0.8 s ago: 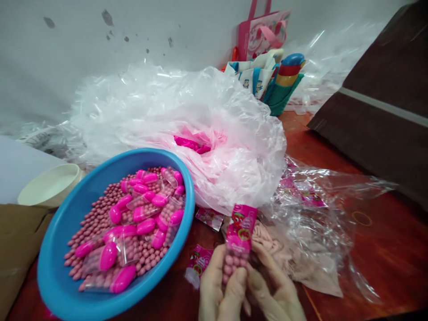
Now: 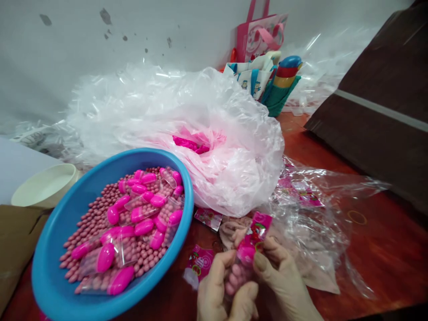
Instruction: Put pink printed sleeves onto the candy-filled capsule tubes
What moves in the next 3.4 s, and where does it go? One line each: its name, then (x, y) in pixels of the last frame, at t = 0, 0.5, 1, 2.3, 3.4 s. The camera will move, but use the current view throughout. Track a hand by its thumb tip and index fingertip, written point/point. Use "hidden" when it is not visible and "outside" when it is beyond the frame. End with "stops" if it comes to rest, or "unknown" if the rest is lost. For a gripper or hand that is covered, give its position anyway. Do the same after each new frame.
candy-filled capsule tube with pink printed sleeve: (247, 252) (241, 242) (247, 234) (243, 236) (247, 238)
right hand: (254, 261)/(243, 242) (236, 254)/(228, 240) (249, 230)/(237, 241) (247, 238)/(240, 229) (237, 242)/(225, 236)

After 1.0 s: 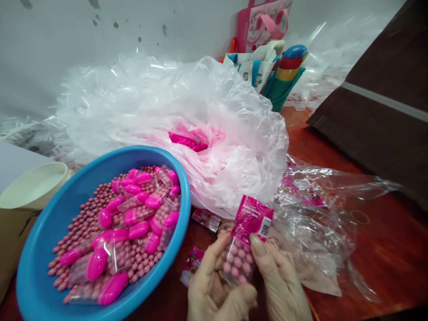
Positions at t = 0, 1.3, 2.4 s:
left hand: (253, 282)/(227, 237) (243, 267)/(230, 241) (244, 265)/(242, 250)
right hand: (248, 235)/(236, 246) (246, 245)/(239, 235) (236, 250)/(223, 241)

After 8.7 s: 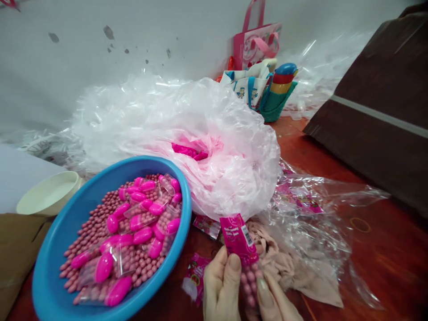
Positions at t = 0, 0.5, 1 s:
candy-filled capsule tube with pink printed sleeve: (243, 252) (221, 250) (221, 253)
left hand: (235, 250)/(242, 243) (215, 248)/(205, 220) (215, 251)/(199, 232)

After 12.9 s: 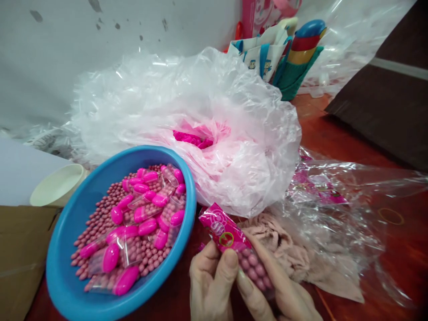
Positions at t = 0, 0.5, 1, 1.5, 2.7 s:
candy-filled capsule tube with pink printed sleeve: (234, 244) (217, 243) (215, 238) (225, 238) (229, 235)
left hand: (230, 246)/(228, 235) (225, 249)/(213, 231) (213, 236)/(207, 227) (225, 244)/(221, 233) (217, 269)/(232, 245)
right hand: (240, 271)/(236, 233) (237, 244)/(223, 229) (226, 257)/(220, 225) (233, 254)/(229, 220) (239, 249)/(228, 221)

